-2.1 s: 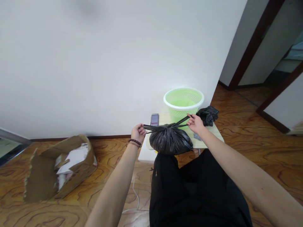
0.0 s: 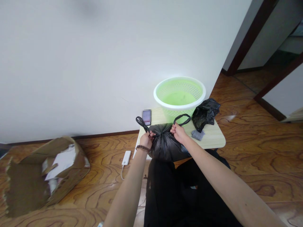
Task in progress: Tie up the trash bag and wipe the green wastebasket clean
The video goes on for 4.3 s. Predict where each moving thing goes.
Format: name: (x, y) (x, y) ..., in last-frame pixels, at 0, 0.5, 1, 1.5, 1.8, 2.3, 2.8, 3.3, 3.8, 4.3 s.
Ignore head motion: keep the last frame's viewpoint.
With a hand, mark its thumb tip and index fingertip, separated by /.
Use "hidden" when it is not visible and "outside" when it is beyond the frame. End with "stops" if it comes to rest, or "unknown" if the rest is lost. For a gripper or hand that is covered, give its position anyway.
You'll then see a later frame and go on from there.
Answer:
full black trash bag: (166, 143) (168, 143) (168, 144) (168, 145) (168, 145) (169, 146) (170, 146) (171, 147) (172, 147) (169, 146)
left hand: (151, 130)/(151, 132) (151, 125)/(152, 128) (153, 129)/(154, 132) (148, 129)/(151, 131) (148, 131)/(152, 131) (154, 130)/(154, 134) (152, 136)/(153, 132) (153, 132)/(156, 133) (155, 126)/(157, 129) unknown
right hand: (174, 121)/(176, 125) (170, 121)/(173, 128) (170, 124)/(174, 130) (174, 126)/(173, 130) (176, 132)/(175, 128) (174, 125)/(176, 131) (182, 132)/(181, 129) (181, 128)/(178, 131) (181, 119)/(183, 127) (169, 118)/(171, 126)

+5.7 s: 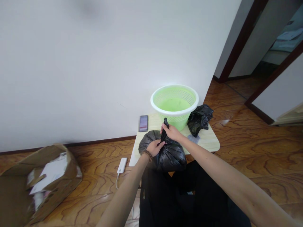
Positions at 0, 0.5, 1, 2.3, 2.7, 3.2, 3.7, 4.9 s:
full black trash bag: (164, 151) (164, 152) (164, 149) (164, 144) stops
left hand: (165, 143)/(166, 145) (164, 143)/(162, 148) (158, 134)/(159, 142) (160, 138)/(161, 139) (161, 138)/(161, 139) (162, 139)/(162, 139) (156, 139)/(162, 138) (157, 136)/(155, 136)
right hand: (163, 124)/(162, 132) (163, 137)/(161, 134) (170, 134)/(170, 139) (163, 148)/(166, 149) (164, 147)/(166, 149) (165, 149)/(167, 151) (166, 140)/(165, 142) (160, 136)/(158, 135)

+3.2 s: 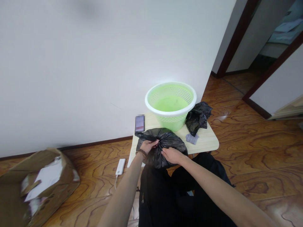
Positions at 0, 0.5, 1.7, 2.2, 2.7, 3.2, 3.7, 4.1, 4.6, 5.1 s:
left hand: (158, 142)/(159, 142) (152, 142)/(158, 140) (153, 139)/(151, 139) unknown
right hand: (162, 152)/(165, 154) (162, 143)/(162, 146) (157, 139)/(154, 137) (162, 137)/(160, 138) (159, 135)/(159, 135) (162, 132)/(163, 133) (159, 134)/(161, 136) (161, 140)/(162, 138) (161, 134)/(162, 136) (160, 134)/(162, 137)

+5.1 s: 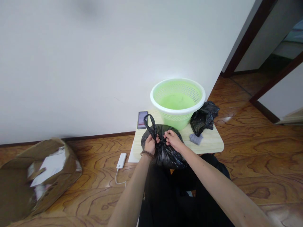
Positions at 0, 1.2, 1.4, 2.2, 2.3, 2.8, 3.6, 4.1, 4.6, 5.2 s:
full black trash bag: (164, 146) (163, 145) (163, 145) (163, 145) (163, 145) (163, 145) (163, 145) (164, 150) (165, 152) (165, 152)
left hand: (158, 137)/(158, 136) (157, 137)/(158, 138) (157, 137)/(158, 138) (158, 137)/(158, 138) (158, 137)/(158, 138) (157, 138)/(158, 137) (158, 140)/(157, 136) (153, 133)/(155, 134) (159, 138)/(158, 139) (162, 143)/(161, 143)
right hand: (165, 132)/(166, 135) (163, 133)/(165, 136) (163, 133)/(165, 136) (163, 133)/(165, 136) (163, 133)/(165, 136) (163, 133)/(165, 136) (164, 135)/(163, 136) (165, 140)/(164, 139) stops

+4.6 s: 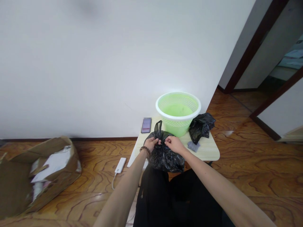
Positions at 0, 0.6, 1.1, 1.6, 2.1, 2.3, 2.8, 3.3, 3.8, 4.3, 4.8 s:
left hand: (160, 139)/(159, 140) (162, 144)/(161, 144) (162, 139)/(161, 138) (165, 145)/(164, 146) (161, 139)/(162, 141) (161, 139)/(163, 139) (163, 143)/(163, 141) (161, 142)/(163, 143) (158, 140)/(160, 139) (161, 140)/(161, 138) (161, 140)/(161, 139)
right hand: (166, 142)/(165, 142) (165, 141)/(164, 141) (166, 142)/(164, 142) (165, 141)/(164, 138) (165, 145)/(164, 146) (164, 146)/(165, 148) (164, 149)/(166, 150) (168, 141)/(167, 139) (163, 139)/(160, 136) (165, 139)/(160, 137) (164, 139)/(162, 140)

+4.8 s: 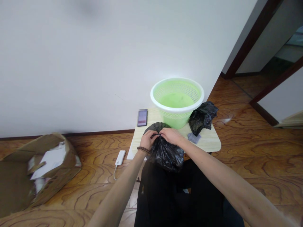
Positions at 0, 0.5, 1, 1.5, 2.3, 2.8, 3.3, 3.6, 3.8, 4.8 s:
left hand: (158, 135)/(158, 135) (156, 140)/(157, 141) (157, 137)/(158, 141) (161, 139)/(160, 142) (159, 137)/(159, 141) (158, 134)/(159, 140) (158, 134)/(159, 140) (158, 134)/(159, 140) (158, 134)/(160, 139) (159, 136)/(157, 142)
right hand: (161, 135)/(160, 136) (163, 137)/(164, 136) (164, 138)/(166, 138) (164, 141)/(165, 141) (163, 136)/(164, 138) stops

